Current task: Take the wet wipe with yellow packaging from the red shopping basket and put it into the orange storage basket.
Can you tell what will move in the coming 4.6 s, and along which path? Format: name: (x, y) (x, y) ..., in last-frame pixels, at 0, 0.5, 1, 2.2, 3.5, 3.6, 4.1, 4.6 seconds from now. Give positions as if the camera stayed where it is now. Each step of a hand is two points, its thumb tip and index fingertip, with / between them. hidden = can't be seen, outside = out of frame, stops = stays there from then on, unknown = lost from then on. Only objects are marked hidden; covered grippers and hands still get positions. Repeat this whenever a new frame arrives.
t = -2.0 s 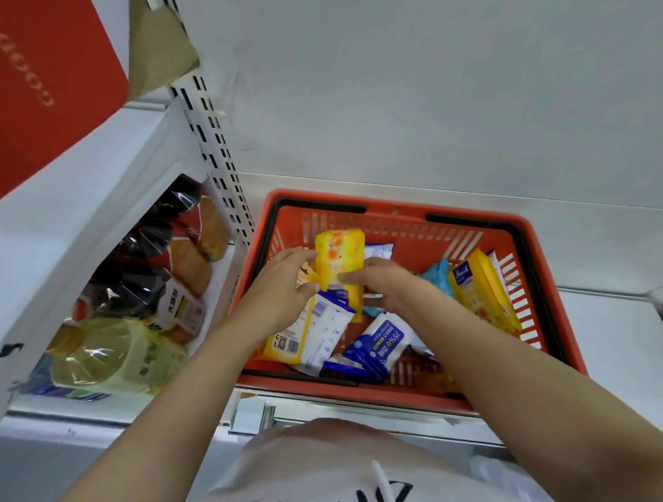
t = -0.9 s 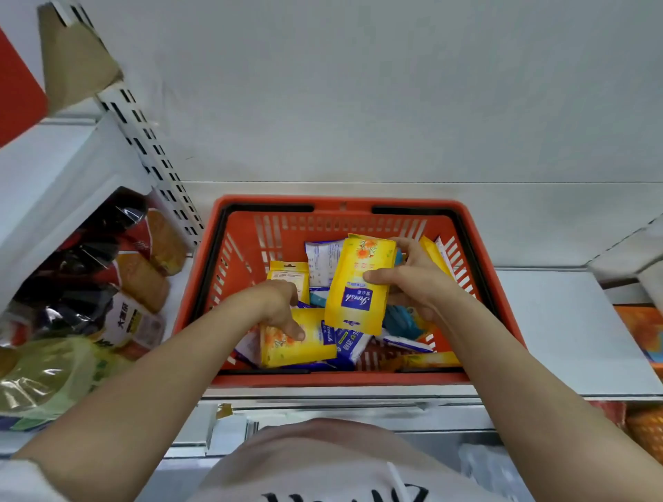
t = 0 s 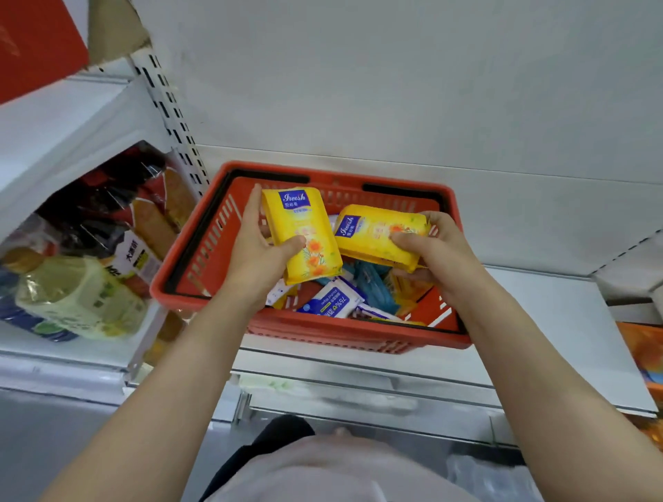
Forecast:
yellow wet wipe pack: (379, 236) (400, 317) outside outside outside stops
yellow wet wipe pack: (301, 234) (324, 317) outside outside outside outside outside outside
left hand: (303, 241)/(259, 188) (328, 330)/(287, 258) outside outside outside outside outside outside
right hand: (392, 233)/(410, 217) (397, 349)/(404, 298) outside outside outside outside outside outside

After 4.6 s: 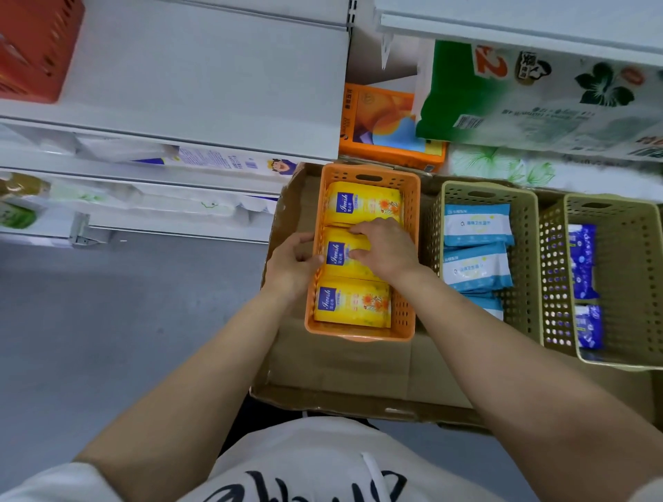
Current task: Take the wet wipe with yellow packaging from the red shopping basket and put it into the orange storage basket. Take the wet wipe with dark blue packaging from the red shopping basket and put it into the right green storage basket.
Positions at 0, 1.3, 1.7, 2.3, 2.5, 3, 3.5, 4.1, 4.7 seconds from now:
left hand: (329, 249)/(318, 238) (38, 222)/(38, 183) outside outside outside outside outside outside outside
right hand: (349, 251)/(351, 227) (237, 210)/(256, 165) outside outside outside outside outside outside outside

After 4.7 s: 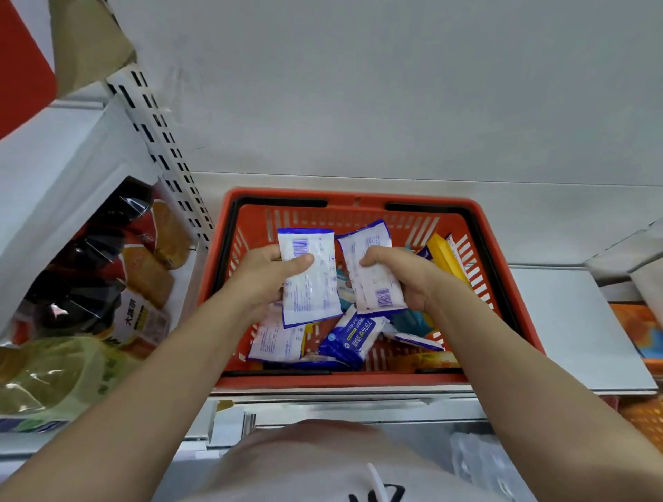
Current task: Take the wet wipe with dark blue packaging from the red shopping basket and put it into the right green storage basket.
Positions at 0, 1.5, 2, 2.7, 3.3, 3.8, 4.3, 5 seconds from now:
dark blue and white wet wipe pack: (372, 269) outside outside outside outside outside outside outside
dark blue and white wet wipe pack: (309, 275) outside outside outside outside outside outside outside
left hand: (310, 259)/(310, 256) outside outside outside outside outside outside outside
right hand: (357, 264)/(353, 265) outside outside outside outside outside outside outside

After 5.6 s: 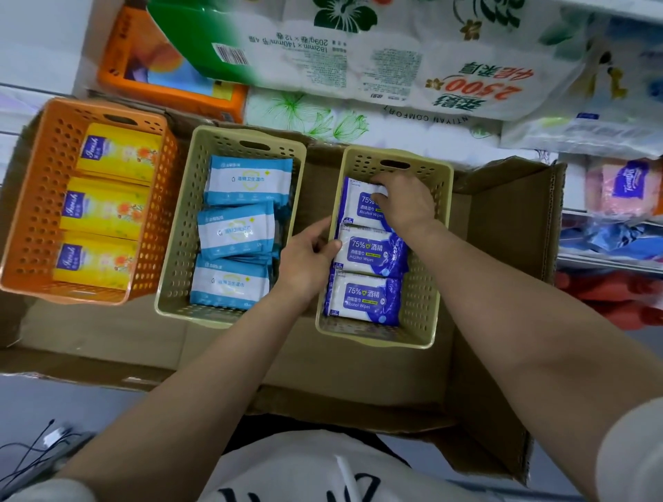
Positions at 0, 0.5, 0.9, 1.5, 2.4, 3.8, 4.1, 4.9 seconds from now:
left hand: (337, 239)/(336, 215) (324, 231)/(307, 214) (109, 260)/(93, 210) outside outside outside outside outside
right hand: (374, 191)/(374, 180) (385, 190)/(392, 183) (288, 207)/(300, 162) outside outside outside outside outside

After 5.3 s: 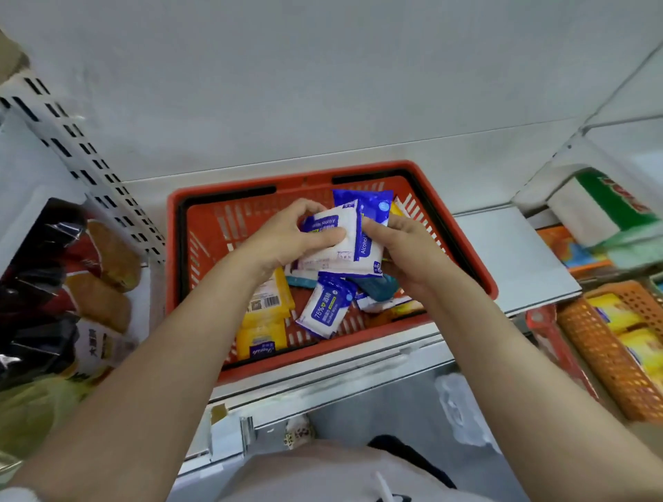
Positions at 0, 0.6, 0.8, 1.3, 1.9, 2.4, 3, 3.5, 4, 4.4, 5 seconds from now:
dark blue and white wet wipe pack: (365, 223) outside outside outside outside outside outside outside stops
dark blue and white wet wipe pack: (331, 237) (601, 358) outside outside outside outside outside outside outside outside outside
left hand: (344, 232)/(329, 218) (607, 332)/(605, 325) outside outside outside outside outside outside outside outside outside
right hand: (360, 223)/(353, 224) outside outside outside outside outside outside outside outside outside outside

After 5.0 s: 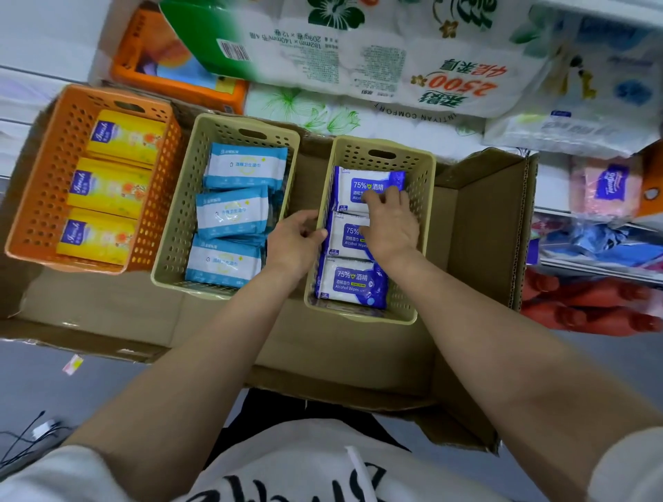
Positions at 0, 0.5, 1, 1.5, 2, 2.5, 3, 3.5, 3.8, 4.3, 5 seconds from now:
left hand: (322, 225)/(317, 207) (323, 225)/(315, 209) (170, 205)/(166, 184) outside outside outside outside outside outside outside outside
right hand: (364, 227)/(369, 195) (365, 228)/(366, 197) (284, 183)/(287, 153) outside outside outside outside outside outside outside outside

